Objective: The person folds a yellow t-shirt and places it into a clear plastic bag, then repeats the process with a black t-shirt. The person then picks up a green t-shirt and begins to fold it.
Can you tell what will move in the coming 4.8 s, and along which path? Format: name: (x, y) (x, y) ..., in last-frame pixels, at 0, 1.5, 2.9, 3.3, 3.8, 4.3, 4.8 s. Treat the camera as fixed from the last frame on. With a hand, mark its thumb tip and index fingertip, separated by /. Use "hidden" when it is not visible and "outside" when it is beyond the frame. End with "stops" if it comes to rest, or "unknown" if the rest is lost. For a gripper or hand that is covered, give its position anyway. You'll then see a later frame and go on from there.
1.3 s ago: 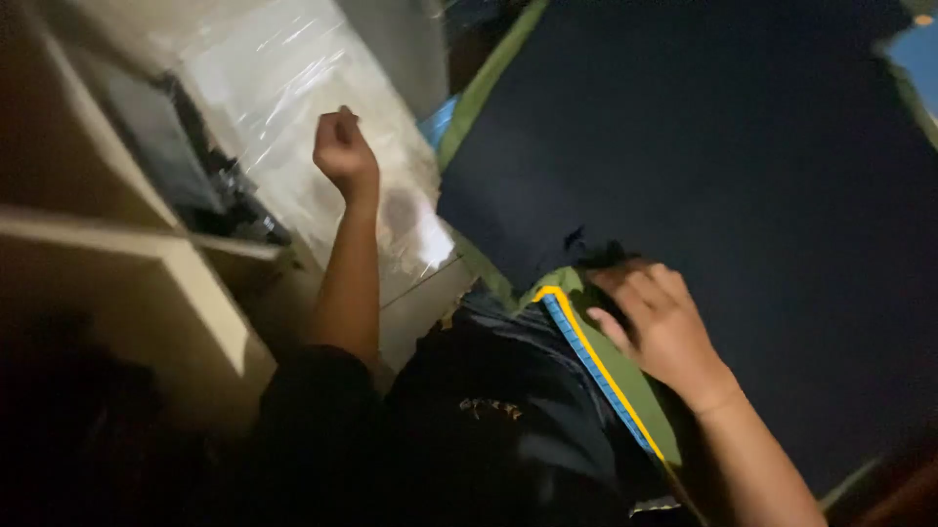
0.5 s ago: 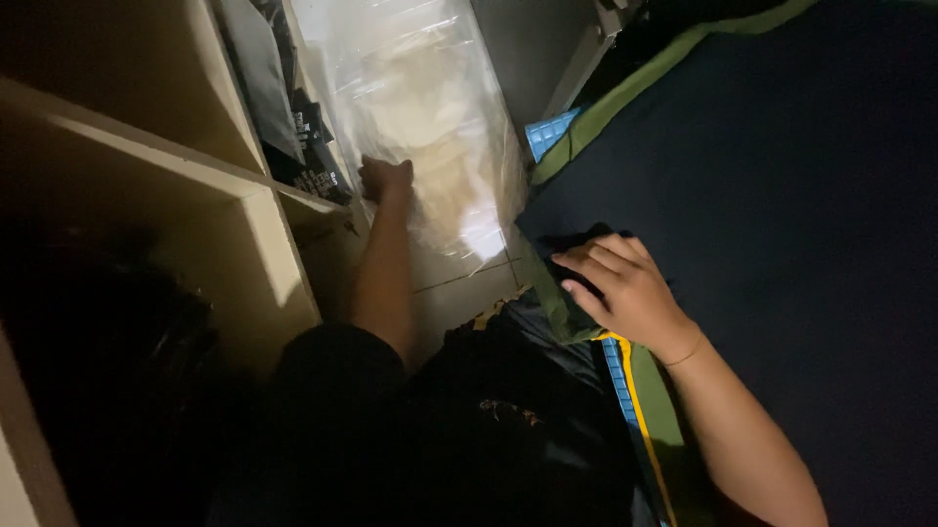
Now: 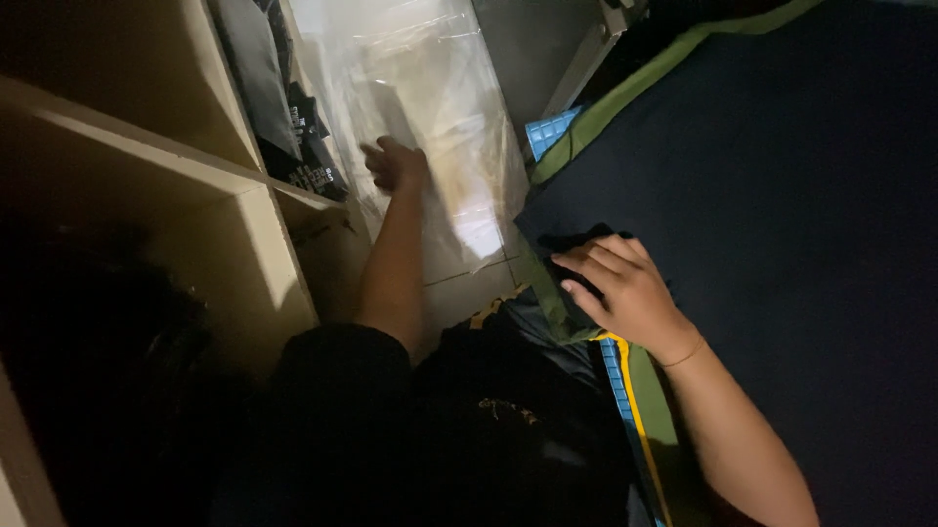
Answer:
stack of clear plastic bags: (437, 135) (587, 250) (784, 208) (800, 217) (823, 211) (824, 203) (815, 208)
left hand: (416, 161)/(389, 156) (784, 122)/(787, 100) (730, 200)/(712, 125) (745, 203)/(749, 131) (668, 286)/(720, 205) (655, 257)/(689, 195) (702, 225)/(728, 171)
right hand: (558, 280)/(564, 269) (872, 377)/(816, 212) (889, 256)/outside (868, 253)/outside (808, 300)/(850, 253) (830, 281)/(879, 248) (877, 252)/(893, 263)

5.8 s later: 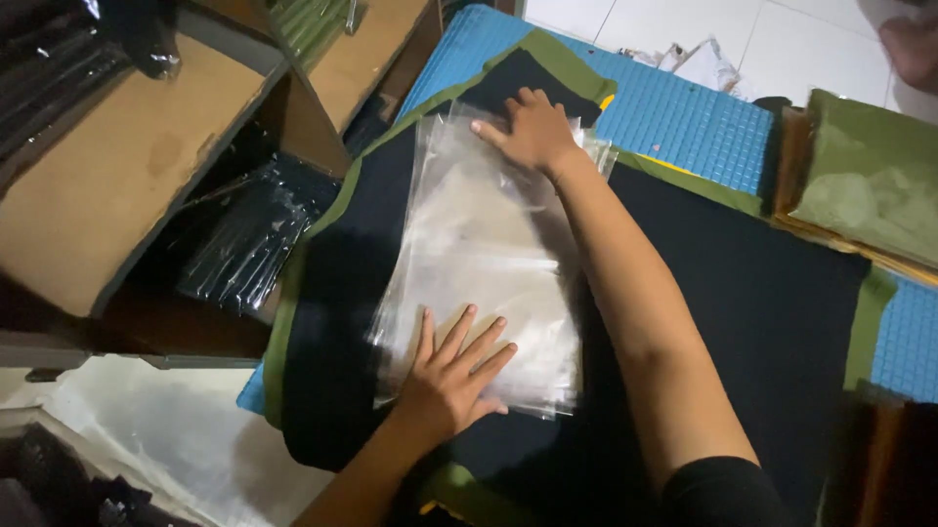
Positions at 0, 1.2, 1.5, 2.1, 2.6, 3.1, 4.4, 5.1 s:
stack of clear plastic bags: (488, 261) (489, 264) (491, 267) (494, 264) (483, 253) (479, 254) (467, 242) (487, 272)
left hand: (506, 412)/(514, 350) (428, 190)/(405, 159) (413, 193)/(399, 160) (416, 225)/(402, 223) (408, 202)/(402, 180) (399, 212)/(389, 198) (406, 186)/(399, 151) (699, 410)/(699, 343)
right hand: (473, 123)/(506, 115) (604, 181)/(605, 151) (638, 195)/(634, 164) (567, 253)/(590, 213) (556, 262)/(573, 226) (568, 244)/(576, 211) (569, 275)/(579, 236) (731, 408)/(773, 370)

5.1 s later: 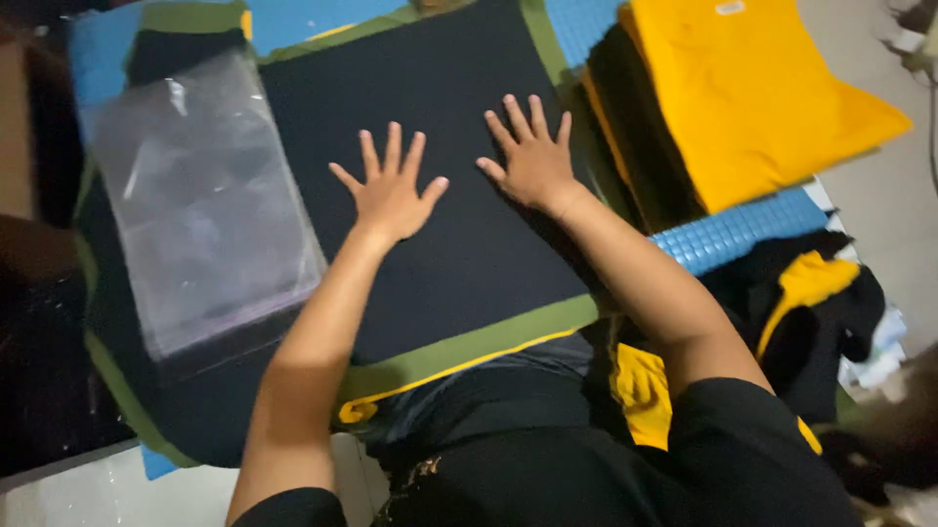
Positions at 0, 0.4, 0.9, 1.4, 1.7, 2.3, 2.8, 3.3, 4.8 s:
folded yellow t-shirt: (747, 91) (747, 91) (747, 91) (731, 87) (732, 79) (726, 97) (692, 106) (542, 105) (438, 194)
left hand: (445, 178)/(419, 135) (443, 182)/(419, 139) (448, 185)/(418, 139) (449, 186)/(419, 141) (496, 202)/(496, 169) (684, 151)/(681, 145) (643, 97)/(648, 96) (478, 104)/(476, 61) (345, 220)/(329, 217)
right hand: (478, 160)/(489, 111) (487, 172)/(494, 130) (760, 207)/(792, 158) (791, 163)/(782, 117) (794, 148)/(779, 105) (852, 127)/(865, 133) (809, 94)/(816, 96) (650, 98)/(654, 88) (451, 140)/(478, 120)

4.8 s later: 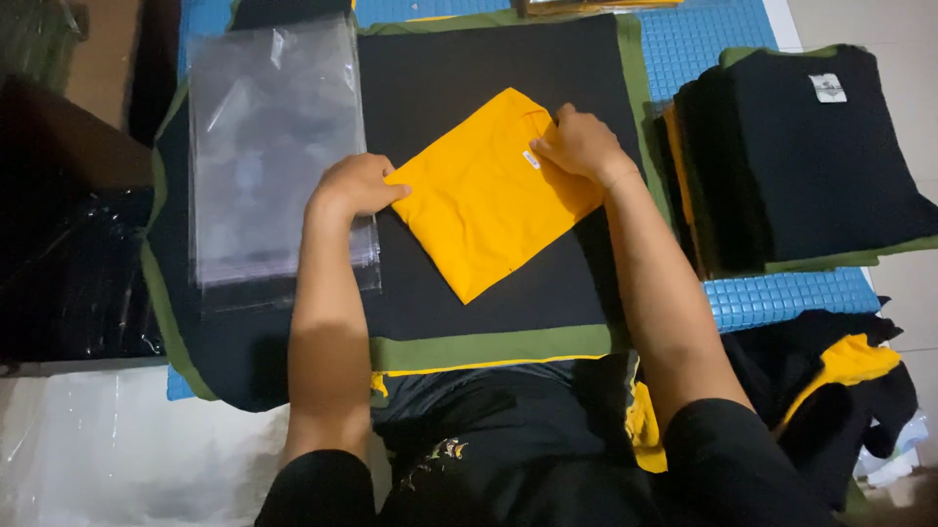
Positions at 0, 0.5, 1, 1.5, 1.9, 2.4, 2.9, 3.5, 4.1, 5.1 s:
folded yellow t-shirt: (494, 193) (512, 171) (512, 181) (508, 174) (510, 170) (509, 177) (487, 176) stops
left hand: (413, 195)/(396, 189) (415, 119)/(402, 102) (446, 200)/(434, 172) (421, 140)/(407, 145) (414, 148)/(413, 153) (453, 176)/(437, 192) (430, 153)/(413, 153) (418, 142)/(416, 139) (419, 149)/(411, 144) (462, 143)/(433, 102)
right hand: (526, 143)/(555, 130) (570, 177)/(602, 178) (559, 126)/(570, 113) (572, 168)/(596, 149) (571, 146)/(578, 144) (558, 155)/(568, 147) (534, 150)/(555, 143) (549, 127)/(548, 132) (549, 134)/(552, 123) (508, 130)/(527, 93)

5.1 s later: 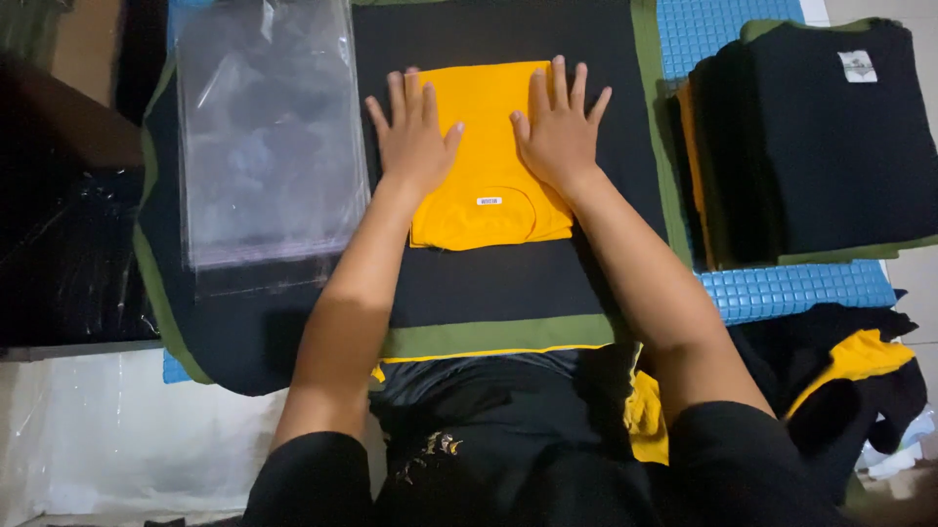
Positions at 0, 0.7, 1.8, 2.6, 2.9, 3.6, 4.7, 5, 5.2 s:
folded yellow t-shirt: (487, 154) (486, 159) (510, 151) (518, 130) (515, 128) (519, 127) (613, 150) (508, 290) (514, 222)
single clear plastic bag: hidden hidden hidden hidden hidden (269, 159) (448, 90) (457, 92) (456, 86)
left hand: (462, 122)/(431, 77) (443, 174)/(408, 157) (486, 193)/(476, 176) (302, 243)/(291, 218) (287, 282)/(272, 263) (275, 267)/(278, 268) (422, 141)/(423, 126) (441, 148)/(447, 144) (451, 153)/(453, 152)
right hand: (511, 109)/(533, 68) (531, 157)/(564, 134) (556, 130)/(572, 66) (522, 190)/(535, 176) (521, 191)/(535, 179) (522, 187)/(535, 179) (640, 228)/(630, 226) (589, 330)/(565, 311) (572, 283)/(561, 259)

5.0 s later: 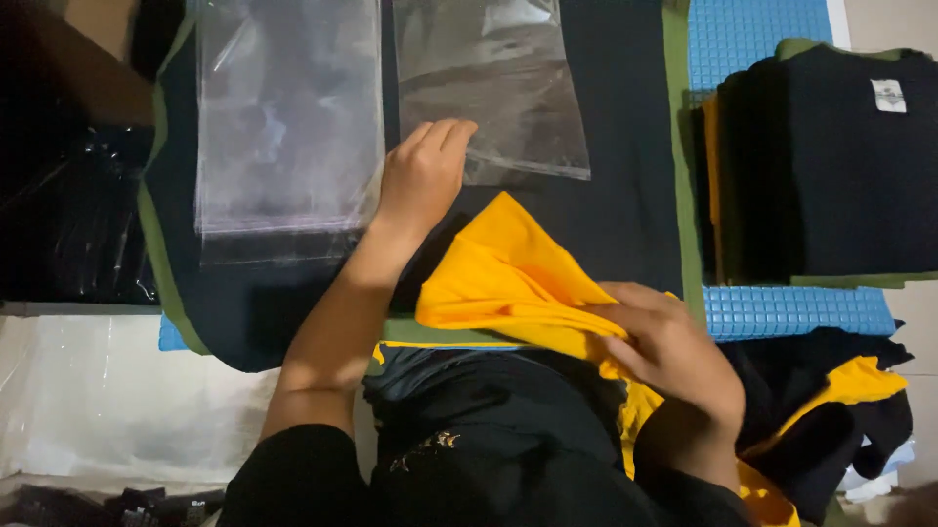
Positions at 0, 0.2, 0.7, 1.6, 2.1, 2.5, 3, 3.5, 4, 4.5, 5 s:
folded yellow t-shirt: (520, 285) (532, 218) (544, 164) (525, 147) (541, 108) (513, 146) (515, 179) (535, 172) (497, 156) (502, 147) (537, 85)
single clear plastic bag: (488, 81) (488, 75) (493, 76) (500, 92) (510, 97) (493, 96) (479, 113) (516, 126) (460, 137) (493, 152) (550, 112)
left hand: (465, 136)/(472, 133) (475, 143)/(477, 141) (516, 171)/(516, 169) (530, 190)/(541, 175) (422, 223)/(434, 220) (418, 140)/(485, 117) (411, 145)/(473, 123) (459, 154)/(519, 149) (410, 155)/(478, 125) (414, 151)/(501, 125) (349, 136)/(392, 101)
right hand: (598, 332)/(577, 312) (584, 284)/(576, 259) (566, 249)/(570, 225) (552, 225)/(555, 208) (568, 208)/(565, 200) (543, 220)/(543, 203) (552, 230)/(548, 223) (555, 226)/(558, 215) (550, 229)/(546, 215) (548, 221)/(545, 200) (559, 148)/(568, 122)

